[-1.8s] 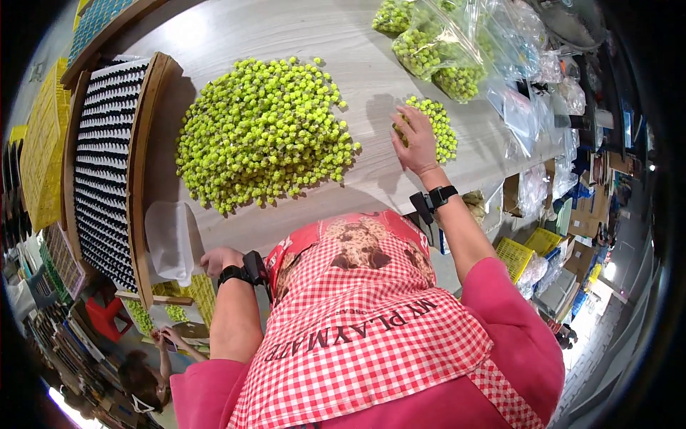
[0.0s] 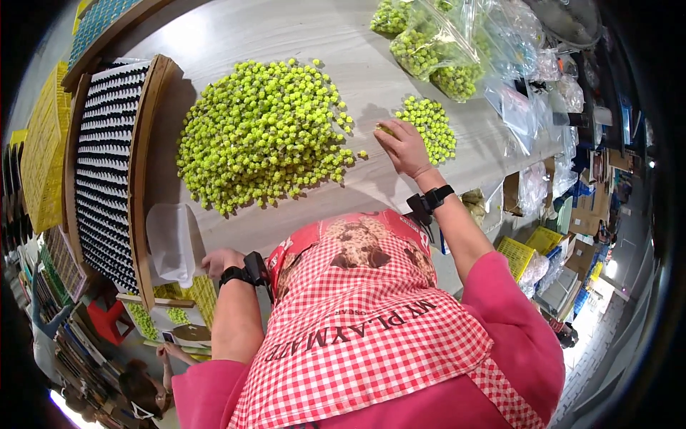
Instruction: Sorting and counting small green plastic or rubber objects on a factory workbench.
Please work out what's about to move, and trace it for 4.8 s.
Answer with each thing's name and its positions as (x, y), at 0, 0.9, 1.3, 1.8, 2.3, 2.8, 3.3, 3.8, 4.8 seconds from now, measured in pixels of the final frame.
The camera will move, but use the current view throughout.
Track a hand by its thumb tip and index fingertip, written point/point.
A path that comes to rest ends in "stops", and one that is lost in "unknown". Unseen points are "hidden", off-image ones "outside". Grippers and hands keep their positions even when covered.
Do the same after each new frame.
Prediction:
small green plastic pieces: (345, 119) (342, 117) (394, 120) hidden hidden hidden hidden hidden hidden
right hand: (381, 146)/(373, 135) (345, 127)/(340, 114) (389, 126)/(388, 114) (328, 109)/(317, 90) (380, 123)/(375, 99) (367, 118)/(364, 106) (362, 119)/(353, 107) (354, 131)/(345, 115) (332, 88)/(328, 76)

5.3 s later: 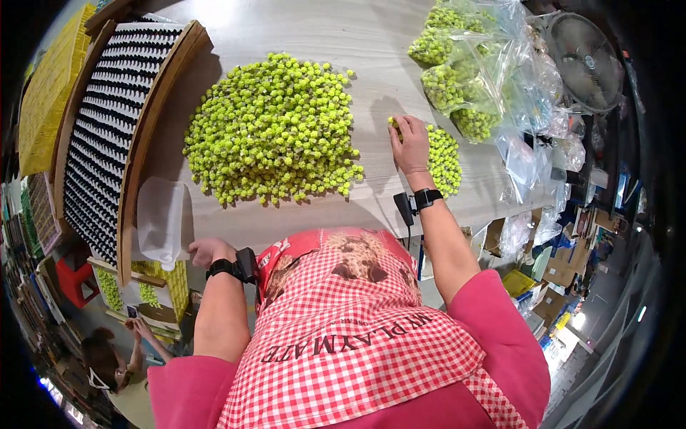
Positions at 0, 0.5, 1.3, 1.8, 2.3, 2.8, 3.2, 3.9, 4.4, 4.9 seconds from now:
small green plastic pieces: (392, 121) (403, 137) hidden hidden hidden hidden hidden hidden hidden hidden
small green plastic pieces: hidden hidden (367, 182) (364, 178) (399, 168) hidden hidden hidden hidden hidden
small green plastic piece: hidden hidden (362, 131) (362, 131) (362, 131) (370, 149) hidden hidden hidden hidden
small green plastic pieces: hidden hidden hidden hidden hidden (354, 168) (351, 171) (364, 166) (402, 162) hidden
right hand: (391, 129)/(396, 118) (351, 186)/(344, 163) (382, 175)/(375, 162) (372, 188)/(369, 172) (394, 174)/(396, 159) (372, 153)/(369, 143) (360, 182)/(353, 163) (362, 176)/(360, 166) (399, 161)/(398, 140) (398, 143)/(406, 122)

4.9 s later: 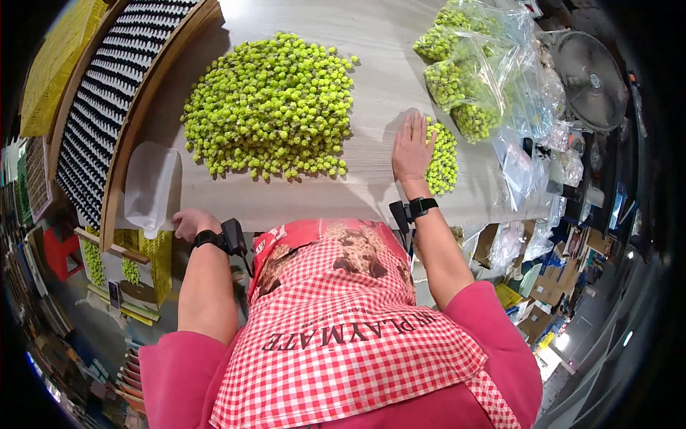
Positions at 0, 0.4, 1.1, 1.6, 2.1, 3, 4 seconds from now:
small green plastic pieces: hidden hidden hidden (342, 164) (342, 164) (342, 164) (384, 158)
right hand: (397, 134)/(407, 114) (339, 189)/(325, 173) (367, 166)/(364, 152) (377, 160)/(375, 153) (357, 179)/(364, 163) (360, 158)/(359, 150) (378, 161)/(378, 150)

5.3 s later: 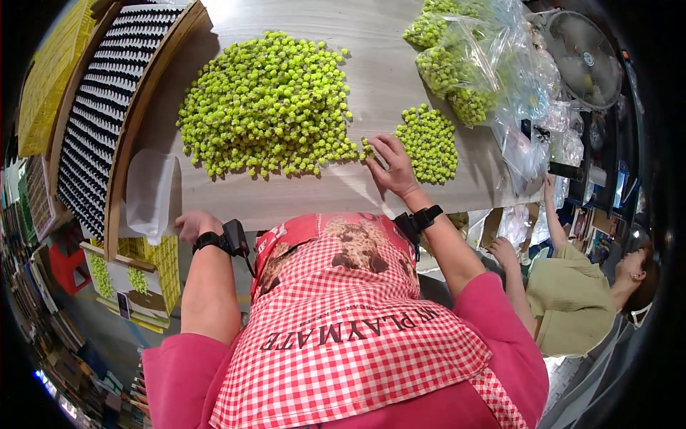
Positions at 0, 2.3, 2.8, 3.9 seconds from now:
right hand: (369, 162)/(371, 138) (383, 153)/(378, 140) (362, 156)/(356, 146) (341, 141)/(337, 118)

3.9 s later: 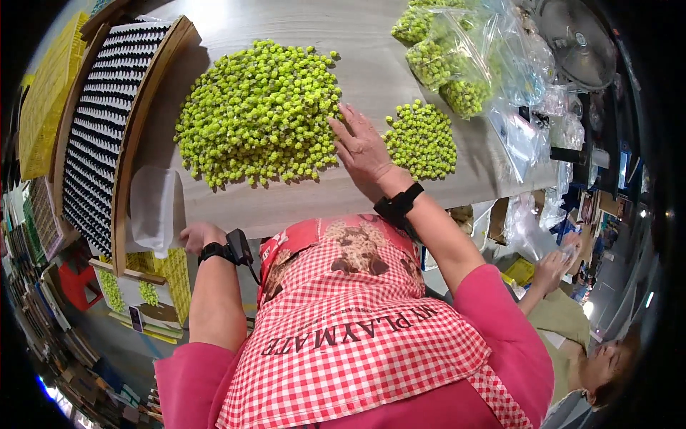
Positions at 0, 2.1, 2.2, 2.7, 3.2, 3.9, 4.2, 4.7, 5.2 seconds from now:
right hand: (339, 143)/(332, 120) (359, 150)/(357, 135) (371, 147)/(368, 132) (350, 153)/(340, 145) (347, 170)/(339, 157) (365, 159)/(362, 150) (339, 162)/(334, 148) (346, 171)/(341, 156) (346, 168)/(343, 155)

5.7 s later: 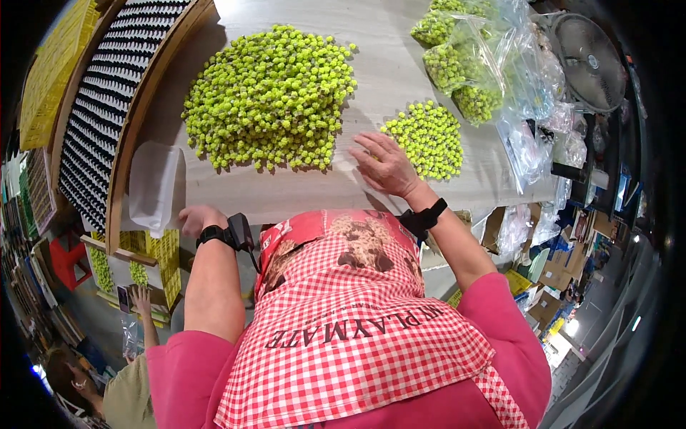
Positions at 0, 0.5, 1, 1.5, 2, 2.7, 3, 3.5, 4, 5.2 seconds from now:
small green plastic pieces: hidden hidden hidden hidden hidden (329, 172) (329, 172) (335, 171) (363, 153) hidden
right hand: (364, 166)/(354, 148) (337, 189)/(322, 173) (353, 171)/(346, 157) (354, 162)/(352, 154) (349, 180)/(345, 168) (348, 164)/(344, 152) (340, 164)/(335, 156) (343, 186)/(328, 172) (361, 161)/(358, 151) (360, 162)/(354, 140)

